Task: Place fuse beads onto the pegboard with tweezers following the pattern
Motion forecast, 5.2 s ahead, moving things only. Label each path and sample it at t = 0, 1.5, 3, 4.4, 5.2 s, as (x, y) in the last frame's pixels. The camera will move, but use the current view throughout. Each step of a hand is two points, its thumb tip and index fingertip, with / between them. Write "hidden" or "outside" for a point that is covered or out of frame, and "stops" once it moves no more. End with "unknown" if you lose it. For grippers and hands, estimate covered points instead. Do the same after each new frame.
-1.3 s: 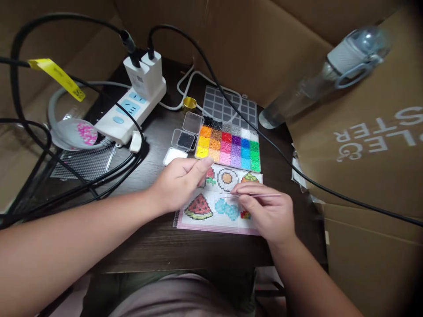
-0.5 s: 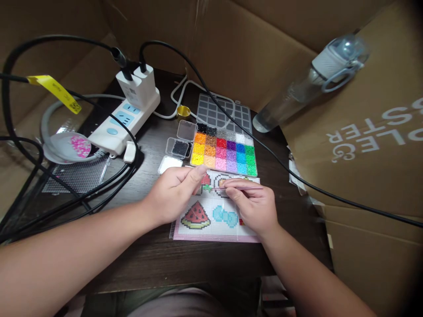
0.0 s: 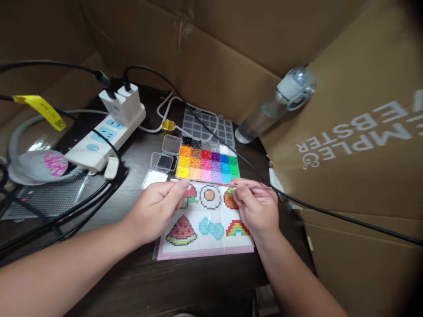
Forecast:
pink tweezers: (243, 185) (219, 198) (254, 177) (265, 176) (218, 198)
right hand: (238, 183)/(234, 183) (212, 196)/(208, 199) (247, 173)/(242, 176) (258, 171)/(257, 176) (212, 196)/(208, 199)

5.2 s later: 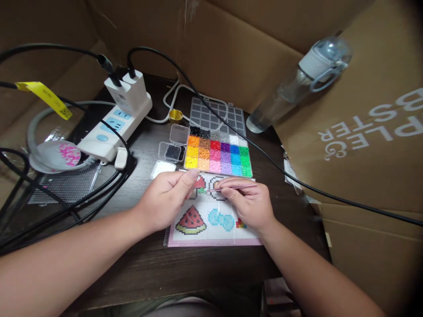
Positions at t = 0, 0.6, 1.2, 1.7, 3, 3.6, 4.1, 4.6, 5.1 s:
pink tweezers: (229, 189) (248, 178) (277, 168) (261, 176) (227, 189) (226, 189) (228, 189) (277, 169) (281, 167)
right hand: (222, 187)/(218, 190) (240, 176)/(236, 177) (269, 159)/(270, 167) (255, 172)/(251, 174) (219, 189)/(215, 189) (219, 188)/(216, 189) (224, 186)/(220, 187) (269, 163)/(268, 166) (273, 159)/(271, 167)

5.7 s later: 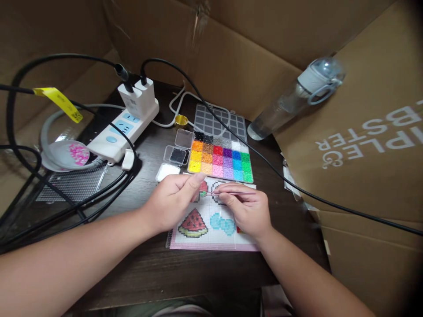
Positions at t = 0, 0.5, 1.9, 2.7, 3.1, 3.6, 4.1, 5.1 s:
pink tweezers: (229, 194) (228, 193) (229, 192) (228, 191) (229, 191) (230, 191) (275, 174) (277, 176)
right hand: (220, 192)/(217, 192) (220, 192)/(216, 193) (224, 190)/(220, 192) (222, 189)/(219, 191) (223, 190)/(218, 191) (223, 189)/(219, 191) (269, 168)/(267, 171) (270, 165)/(269, 172)

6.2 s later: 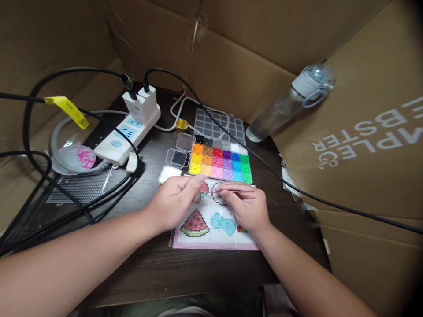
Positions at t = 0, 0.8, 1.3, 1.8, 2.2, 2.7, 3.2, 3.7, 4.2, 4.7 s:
pink tweezers: (229, 191) (252, 179) (273, 176) (278, 173) (230, 189) (227, 192) (228, 191) (228, 191) (276, 174) (275, 175)
right hand: (221, 190)/(216, 191) (247, 177)/(243, 178) (265, 168)/(266, 173) (269, 167)/(269, 173) (221, 189)/(217, 190) (218, 191)/(215, 190) (220, 190)/(216, 191) (220, 191)/(216, 192) (268, 171)/(268, 173) (269, 168)/(270, 172)

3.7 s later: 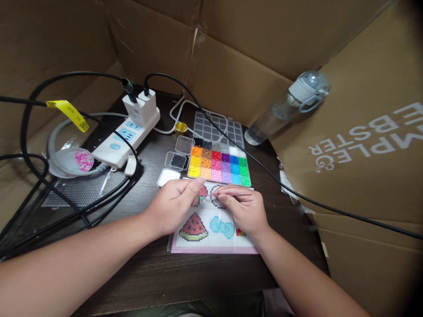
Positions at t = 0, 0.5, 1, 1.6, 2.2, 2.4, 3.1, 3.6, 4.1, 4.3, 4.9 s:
pink tweezers: (227, 195) (275, 177) (274, 178) (227, 196) (227, 196) (250, 183) (273, 180) (231, 195) (225, 197) stops
right hand: (219, 194)/(215, 195) (266, 174)/(266, 176) (268, 171)/(268, 175) (217, 196)/(214, 197) (219, 195)/(215, 196) (245, 181)/(242, 182) (267, 173)/(268, 177) (225, 193)/(222, 192) (216, 197)/(212, 196) stops

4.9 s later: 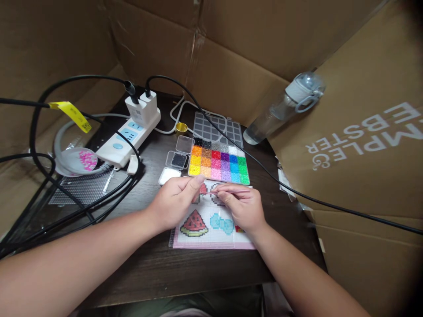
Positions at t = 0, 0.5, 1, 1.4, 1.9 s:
pink tweezers: (227, 192) (271, 177) (273, 178) (275, 179) (249, 223)
left hand: (203, 177)/(192, 202) (204, 177)/(189, 202) (204, 184)/(189, 209) (220, 236)/(210, 247) (241, 297)/(245, 290)
right hand: (217, 192)/(214, 192) (265, 172)/(265, 175) (267, 170)/(268, 175) (264, 173)/(261, 174) (250, 217)/(236, 209)

